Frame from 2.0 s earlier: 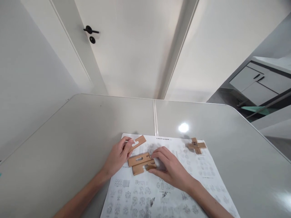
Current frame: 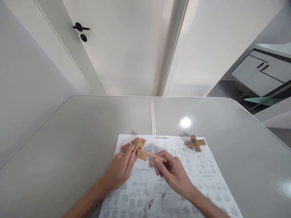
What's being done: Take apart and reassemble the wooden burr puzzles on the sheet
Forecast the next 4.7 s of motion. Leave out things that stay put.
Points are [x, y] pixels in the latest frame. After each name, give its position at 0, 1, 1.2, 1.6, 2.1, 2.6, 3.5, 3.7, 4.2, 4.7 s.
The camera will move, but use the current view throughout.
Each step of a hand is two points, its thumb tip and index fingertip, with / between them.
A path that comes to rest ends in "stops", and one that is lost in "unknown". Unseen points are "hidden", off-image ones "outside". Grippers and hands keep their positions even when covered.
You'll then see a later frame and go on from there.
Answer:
flat wooden slat with side notch: [130, 144] [130, 144] [130, 144] [130, 144] [130, 144] [130, 144] [130, 144] [130, 144] [130, 144] [135, 149]
flat wooden slat with closed slot: [138, 147] [140, 148] [140, 148] [142, 148] [146, 152] [145, 154] [145, 164] [142, 174] [118, 145] [119, 143]
flat wooden slat with side notch: [149, 157] [151, 154] [151, 155] [151, 156] [150, 157] [148, 158] [148, 165] [146, 172] [122, 150] [123, 149]
left hand: [134, 153]/[140, 152] [137, 156]/[143, 140] [138, 156]/[142, 140] [139, 158]/[143, 142] [142, 160]/[147, 145] [141, 160]/[149, 148] [138, 164]/[146, 150] [137, 174]/[148, 163] [113, 139]/[123, 142] [114, 137]/[123, 142]
right hand: [155, 159]/[155, 166] [154, 156]/[156, 166] [154, 157]/[155, 167] [153, 158]/[150, 165] [150, 160]/[147, 165] [148, 163]/[145, 168] [152, 162]/[153, 172] [149, 170]/[155, 180] [138, 154]/[138, 157] [135, 151]/[133, 148]

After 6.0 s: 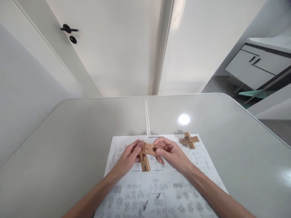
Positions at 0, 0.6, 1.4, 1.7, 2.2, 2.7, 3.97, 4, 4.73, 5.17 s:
flat wooden slat with side notch: [152, 150] [145, 156] [140, 160] [139, 163] [137, 168] [162, 133] [174, 130] stops
flat wooden slat with closed slot: [143, 153] [143, 158] [142, 161] [141, 164] [139, 171] [162, 132] [174, 131] stops
flat wooden slat with side notch: [145, 162] [143, 167] [142, 166] [140, 170] [137, 175] [162, 133] [174, 131] stops
left hand: [142, 143]/[142, 152] [142, 143]/[142, 155] [140, 144]/[147, 150] [141, 146]/[148, 152] [144, 151]/[154, 152] [121, 130]/[131, 128] [120, 131]/[129, 129] [120, 131]/[129, 129] [104, 129]/[109, 129] [108, 130]/[112, 132]
right hand: [155, 149]/[153, 148] [152, 152]/[150, 151] [148, 158]/[152, 157] [146, 163]/[150, 162] [144, 174]/[141, 183] [162, 137]/[160, 143] [167, 136]/[164, 142] [166, 137]/[163, 144] [164, 142]/[163, 153] [200, 132]/[199, 135]

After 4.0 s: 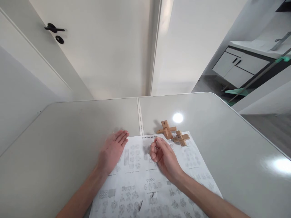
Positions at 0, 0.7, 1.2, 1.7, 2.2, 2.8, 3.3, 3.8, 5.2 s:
small chunky wooden burr puzzle: [181, 139] [181, 139] [181, 139] [185, 138] [142, 154] [140, 158] [137, 159] [136, 159] [141, 151]
left hand: [113, 134]/[122, 131] [97, 134]/[101, 133] [100, 134]/[105, 135] [100, 134]/[106, 136] [138, 164]/[140, 145] [141, 167]/[139, 151] [139, 168]/[138, 151] [139, 169]/[138, 151] [127, 150]/[124, 142]
right hand: [158, 137]/[156, 144] [157, 142]/[156, 153] [189, 131]/[189, 134] [189, 131]/[190, 137] [150, 151]/[147, 152] [144, 161]/[144, 162] [143, 160]/[139, 159] [143, 163]/[140, 158] [148, 154]/[144, 150]

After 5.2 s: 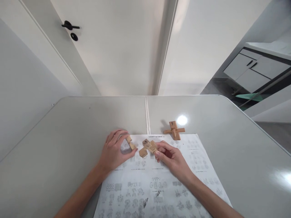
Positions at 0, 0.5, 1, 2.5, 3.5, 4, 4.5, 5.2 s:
small chunky wooden burr puzzle: [148, 148] [147, 149] [147, 151] [126, 150] [126, 145] [124, 141] [124, 138] [120, 140]
left hand: [134, 146]/[132, 138] [142, 158]/[140, 153] [142, 156]/[142, 157] [119, 149]/[117, 153] [127, 154]/[119, 144] [129, 145]/[123, 133] [131, 143]/[128, 129] [153, 147]/[155, 144]
right hand: [155, 151]/[152, 147] [154, 153]/[151, 148] [153, 155]/[150, 154] [133, 167]/[131, 163] [147, 152]/[143, 150] [176, 134]/[178, 125] [171, 136]/[179, 122] [171, 142]/[177, 125]

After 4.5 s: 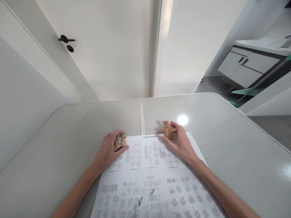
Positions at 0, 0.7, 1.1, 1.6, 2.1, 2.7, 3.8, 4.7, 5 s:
flat wooden slat with side notch: [168, 130] [166, 134] [152, 153] [148, 151] [146, 155] [144, 173] [148, 173] [163, 166] [160, 168]
flat wooden slat with closed slot: [168, 131] [166, 134] [150, 155] [148, 153] [146, 156] [144, 178] [152, 173] [166, 169] [163, 171]
flat wooden slat with side notch: [168, 131] [166, 134] [153, 154] [145, 152] [143, 155] [144, 175] [151, 177] [169, 173] [167, 174]
left hand: [127, 145]/[123, 132] [146, 147]/[148, 144] [143, 145]/[146, 148] [149, 165]/[143, 136] [149, 170]/[146, 139] [148, 214]/[145, 162] [163, 204]/[160, 162] outside/[170, 152] [169, 213]/[168, 152]
right hand: [164, 136]/[171, 122] [162, 141]/[168, 125] [146, 168]/[151, 140] [154, 146]/[150, 149] [151, 150]/[148, 150] [151, 183]/[154, 188] [151, 194]/[145, 200] [171, 184]/[165, 195] [170, 187]/[166, 199]

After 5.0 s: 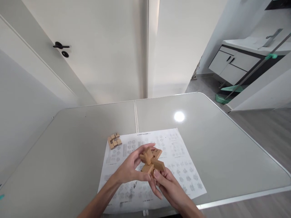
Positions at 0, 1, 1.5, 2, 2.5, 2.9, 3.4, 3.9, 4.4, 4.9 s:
flat wooden slat with side notch: [149, 159] [144, 168] [143, 171] [150, 182] [144, 177] [141, 172] [142, 174] [127, 165] [127, 157] [125, 159]
flat wooden slat with closed slot: [152, 161] [146, 173] [145, 178] [144, 187] [140, 179] [142, 177] [146, 158] [151, 157] [144, 166] [139, 173]
flat wooden slat with side notch: [154, 163] [149, 172] [150, 176] [142, 180] [143, 176] [145, 171] [149, 161] [154, 157] [147, 165] [142, 171]
left hand: [149, 184]/[154, 146] [141, 199]/[152, 157] [144, 215]/[154, 162] outside/[152, 162] [140, 203]/[142, 156] [140, 196]/[145, 156] [145, 180]/[148, 175] [129, 165]/[130, 164] [128, 158]/[127, 159] [134, 196]/[135, 154]
right hand: [153, 170]/[151, 179] [149, 179]/[148, 190] [150, 184]/[146, 192] [150, 187]/[148, 195] [153, 169]/[152, 181] [154, 165]/[155, 177] [156, 158]/[158, 170] [162, 156]/[163, 168] [155, 162]/[156, 173] [148, 166]/[151, 178]

